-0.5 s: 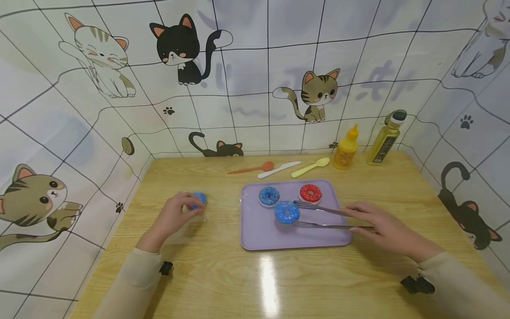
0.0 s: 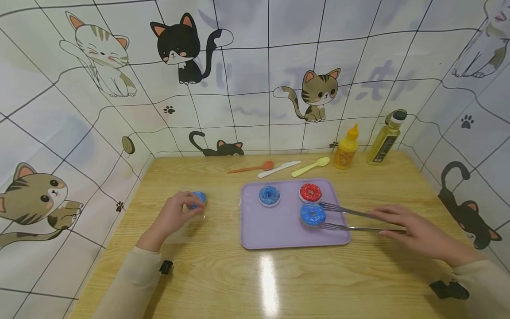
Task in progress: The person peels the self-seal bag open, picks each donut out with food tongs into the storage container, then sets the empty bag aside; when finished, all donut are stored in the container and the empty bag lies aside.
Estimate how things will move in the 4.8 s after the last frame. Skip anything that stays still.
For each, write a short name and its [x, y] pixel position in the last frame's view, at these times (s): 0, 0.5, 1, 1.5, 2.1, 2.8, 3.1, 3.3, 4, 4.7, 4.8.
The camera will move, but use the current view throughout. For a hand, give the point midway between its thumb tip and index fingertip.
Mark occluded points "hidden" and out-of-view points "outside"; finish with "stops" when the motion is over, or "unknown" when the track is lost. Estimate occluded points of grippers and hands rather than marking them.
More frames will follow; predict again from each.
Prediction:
metal food tongs: [360, 221] [365, 225] [358, 222] [304, 214] [263, 213] [239, 207] [233, 204] [232, 205] [245, 210] [284, 219] [290, 221]
blue frosted donut: [197, 200] [197, 200] [197, 200] [197, 200] [197, 200] [197, 200] [197, 200] [197, 200] [205, 209] [241, 215] [246, 216]
right hand: [376, 223] [380, 227] [370, 224] [314, 217] [270, 214] [245, 206] [240, 205] [239, 205] [251, 211] [295, 222] [301, 223]

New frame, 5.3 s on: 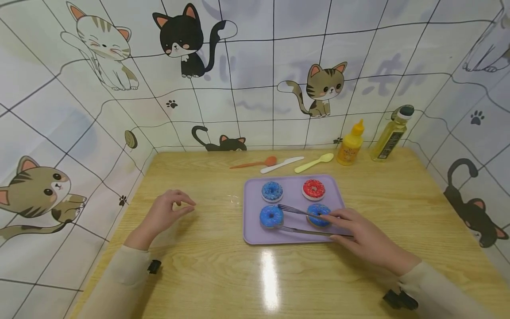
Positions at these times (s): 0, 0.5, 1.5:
metal food tongs: [316, 224] [318, 226] [376, 202]
right hand: [328, 228] [331, 229] [388, 208]

